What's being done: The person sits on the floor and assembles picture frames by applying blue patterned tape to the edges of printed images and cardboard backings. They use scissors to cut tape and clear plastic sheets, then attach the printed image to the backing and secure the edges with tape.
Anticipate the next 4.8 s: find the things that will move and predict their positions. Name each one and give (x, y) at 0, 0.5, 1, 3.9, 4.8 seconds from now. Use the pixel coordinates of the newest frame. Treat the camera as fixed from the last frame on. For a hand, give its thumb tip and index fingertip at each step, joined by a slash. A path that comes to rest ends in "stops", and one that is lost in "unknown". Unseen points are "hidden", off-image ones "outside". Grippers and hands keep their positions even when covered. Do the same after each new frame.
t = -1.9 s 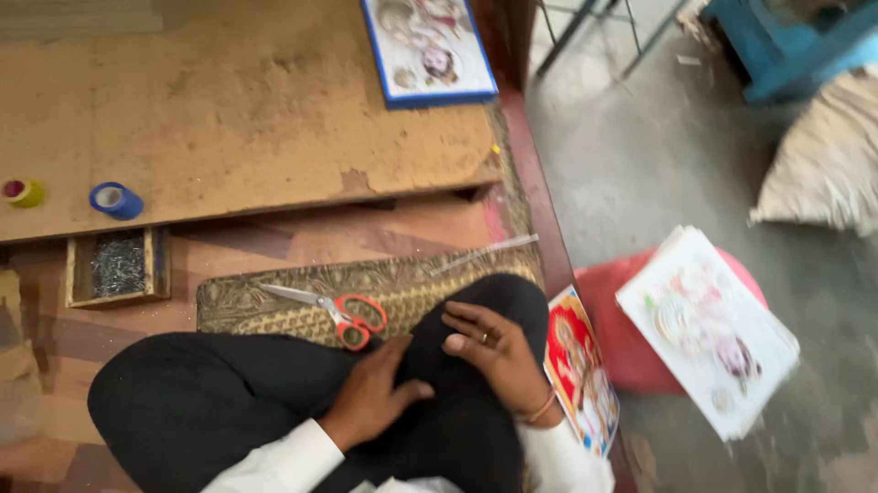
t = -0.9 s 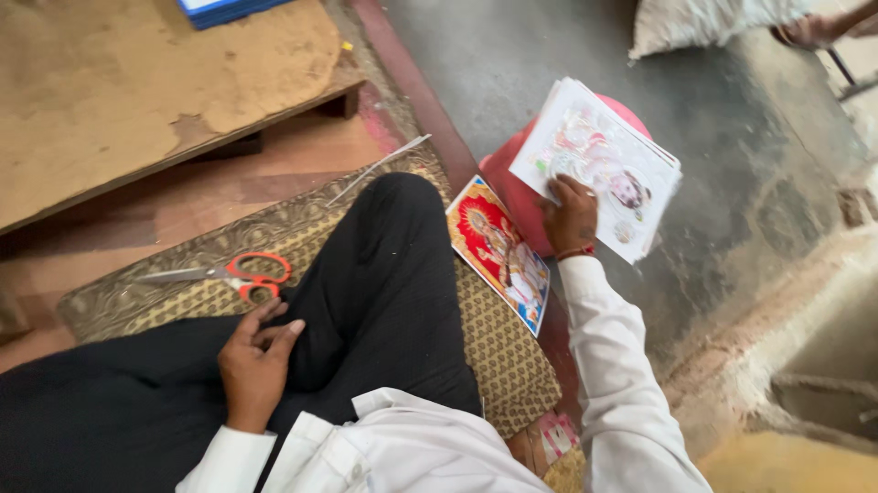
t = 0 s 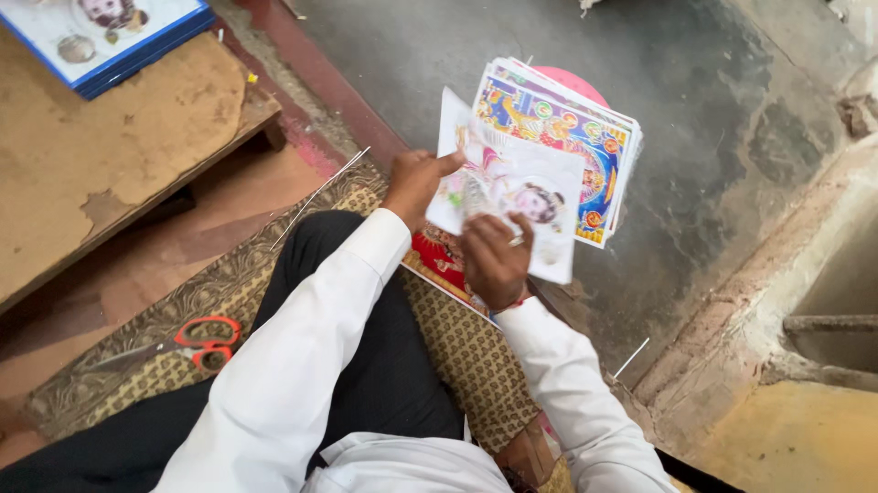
baby Krishna print: (505, 185) (409, 49) (242, 26) (45, 234) (71, 210)
left hand: (463, 153)/(465, 160) (349, 33)/(342, 30) (224, 10)/(212, 10) unknown
right hand: (459, 234)/(465, 230) (406, 130)/(421, 135) (346, 112)/(357, 108) (173, 149)/(141, 129) (178, 141)/(158, 123)

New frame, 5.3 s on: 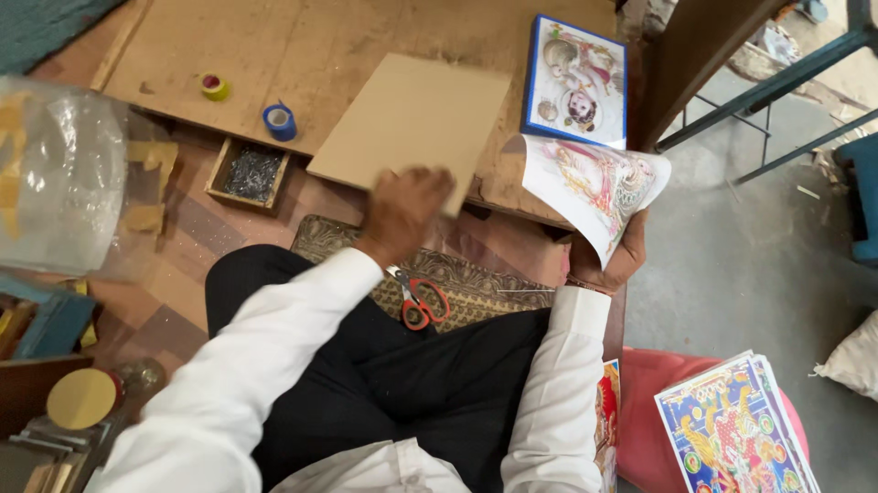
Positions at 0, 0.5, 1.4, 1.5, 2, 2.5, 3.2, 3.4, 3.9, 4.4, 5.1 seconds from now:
baby Krishna print: (598, 189) (493, 149) (420, 167) (417, 167) (416, 161) (419, 160) (430, 154) (435, 151) (428, 157) stops
brown cardboard backing: (410, 133) (409, 165) hidden hidden hidden hidden hidden hidden hidden hidden hidden
clear plastic bag with brown tape: (71, 178) (71, 178) (71, 178) (71, 178) (71, 178) (71, 178) (71, 178) (71, 178) (71, 178) outside (21, 171)
left hand: (427, 200)/(437, 184) (401, 236)/(394, 223) (350, 226)/(361, 195) (349, 225)/(360, 195) (361, 232)/(359, 193) (366, 233)/(359, 194) (376, 220)/(366, 166) (383, 214)/(376, 168) (230, 204)/(198, 174) (131, 190)/(67, 188) (38, 169)/outside
right hand: (644, 212)/(634, 178) (534, 153)/(544, 120) (452, 211)/(479, 187) (451, 223)/(483, 198) (446, 257)/(462, 221) (449, 254)/(469, 221) (474, 240)/(494, 216) (480, 236)/(496, 211) (478, 242)/(478, 230) (473, 255)/(479, 244) (466, 257)/(473, 249)

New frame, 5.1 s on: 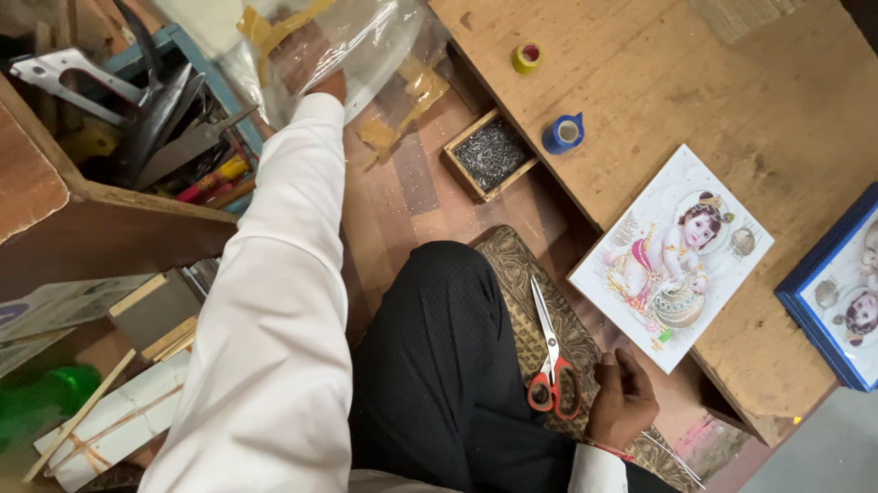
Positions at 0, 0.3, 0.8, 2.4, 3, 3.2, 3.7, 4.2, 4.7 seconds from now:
orange-handled scissors: (551, 353) (551, 353) (551, 353) (551, 353) (551, 353) (551, 353) (549, 324) (558, 359) (606, 425)
clear plastic sheet: hidden hidden hidden (531, 236) (598, 284) (604, 280) (625, 268) (614, 236) (605, 262)
clear plastic bag with brown tape: (350, 62) (348, 55) (341, 56) (392, 124) stops
left hand: (319, 23)/outside (337, 38)/(318, 21) (317, 47)/(303, 27) (576, 178)/(597, 170) (577, 368)/(568, 361) (596, 336)/(590, 337) (613, 324)/(610, 321) (595, 267)/(587, 266) (613, 322)/(607, 323)
right hand: (611, 357)/(620, 351) (605, 357)/(613, 351) (599, 359)/(610, 352) (685, 385)/(662, 344) (618, 359)/(620, 346) (625, 377)/(628, 366) (543, 381)/(560, 366) (532, 372)/(555, 367) (588, 431)/(559, 402)

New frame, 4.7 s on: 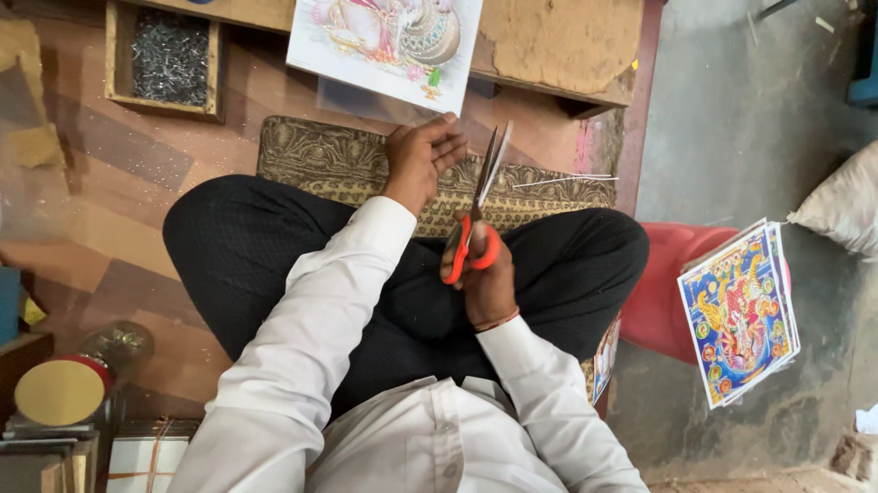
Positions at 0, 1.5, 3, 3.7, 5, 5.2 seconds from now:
orange-handled scissors: (476, 214) (467, 199) (468, 187) (471, 189) (478, 173) (478, 174)
left hand: (449, 117)/(449, 123) (450, 124)/(448, 129) (453, 130)/(453, 134) (450, 134)/(451, 139) (449, 158)/(453, 165) (449, 159)/(453, 165)
right hand: (487, 225)/(455, 223) (450, 217)/(441, 217) (460, 200)/(449, 201) (456, 203)/(450, 202) (473, 179)/(461, 190) (468, 180)/(458, 187)

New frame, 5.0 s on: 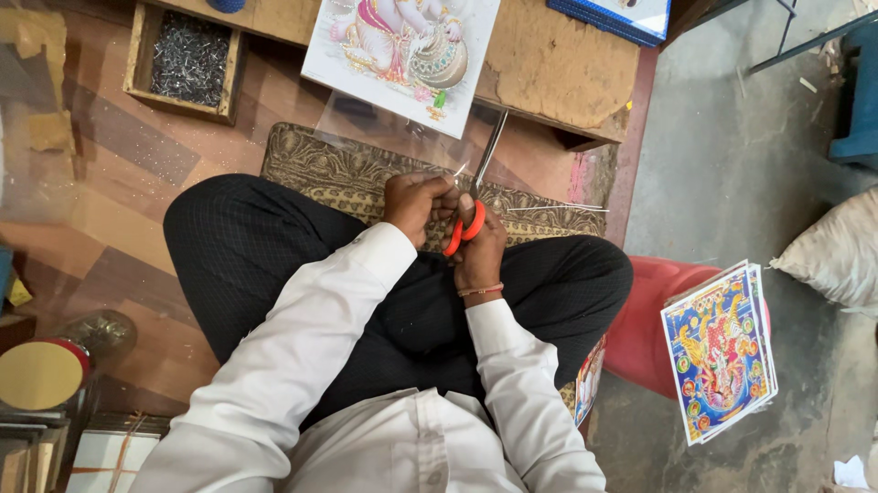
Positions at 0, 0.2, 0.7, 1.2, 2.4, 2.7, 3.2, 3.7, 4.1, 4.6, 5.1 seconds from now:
orange-handled scissors: (475, 192) (475, 192) (478, 190) (475, 189) (484, 166) (484, 165) (484, 168) (491, 158) (491, 155) (489, 192) (469, 170)
clear plastic sheet: (402, 103) (404, 104) (401, 116) (400, 118) (392, 128) (390, 124) (391, 126) (392, 126) (392, 122) (402, 48) (402, 44)
left hand: (447, 177)/(451, 184) (448, 178)/(451, 184) (445, 191)/(445, 200) (443, 193)/(443, 201) (431, 208)/(432, 214) (430, 206)/(430, 212) (428, 208)/(430, 214) (429, 208)/(430, 216) (426, 211)/(426, 218) (438, 131)/(439, 140) (383, 132)/(368, 73)
right hand: (469, 198)/(457, 209) (465, 199)/(455, 205) (478, 192)/(465, 212) (473, 192)/(462, 211) (483, 169)/(469, 180) (478, 167)/(468, 186) (475, 167)/(466, 189) (484, 151)/(474, 173) (483, 149)/(476, 170) (489, 167)/(488, 184) (469, 155)/(484, 139)

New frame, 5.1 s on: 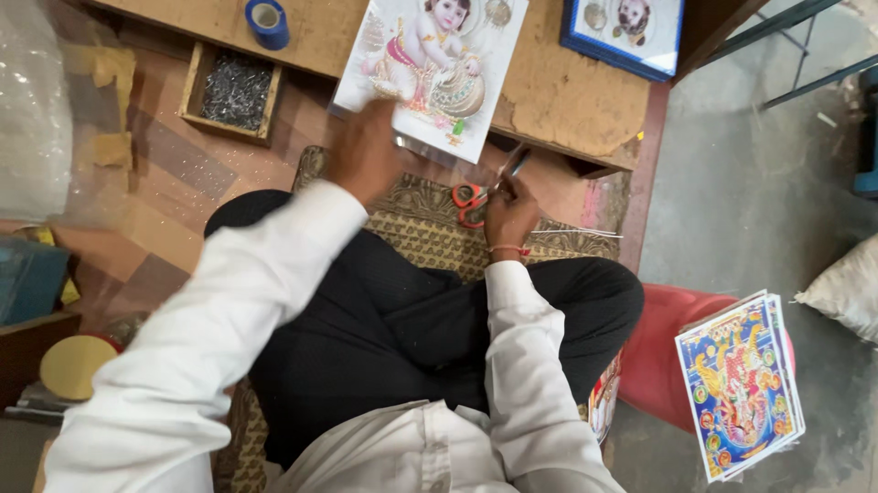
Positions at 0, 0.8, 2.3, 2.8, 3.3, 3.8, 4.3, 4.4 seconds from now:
baby Krishna print: (431, 62) (437, 61) (451, 65) (449, 72) (449, 77) (450, 78) (433, 80) (432, 78)
clear plastic sheet: (425, 78) (437, 64) (451, 67) (449, 75) (449, 79) (450, 81) (433, 82) (432, 81)
left hand: (404, 157)/(393, 103) (364, 117)/(359, 93) (383, 62)/(384, 47) (372, 45)/(382, 35) (373, 46)/(379, 37) (374, 47)/(380, 38) (353, 26)/(366, 18) (350, 30)/(365, 23)
right hand: (485, 180)/(500, 166) (464, 161)/(480, 143) (513, 93)/(544, 60) (519, 81)/(535, 40) (524, 85)/(537, 51) (529, 86)/(533, 60) (520, 94)/(523, 69) (519, 95)/(524, 70)

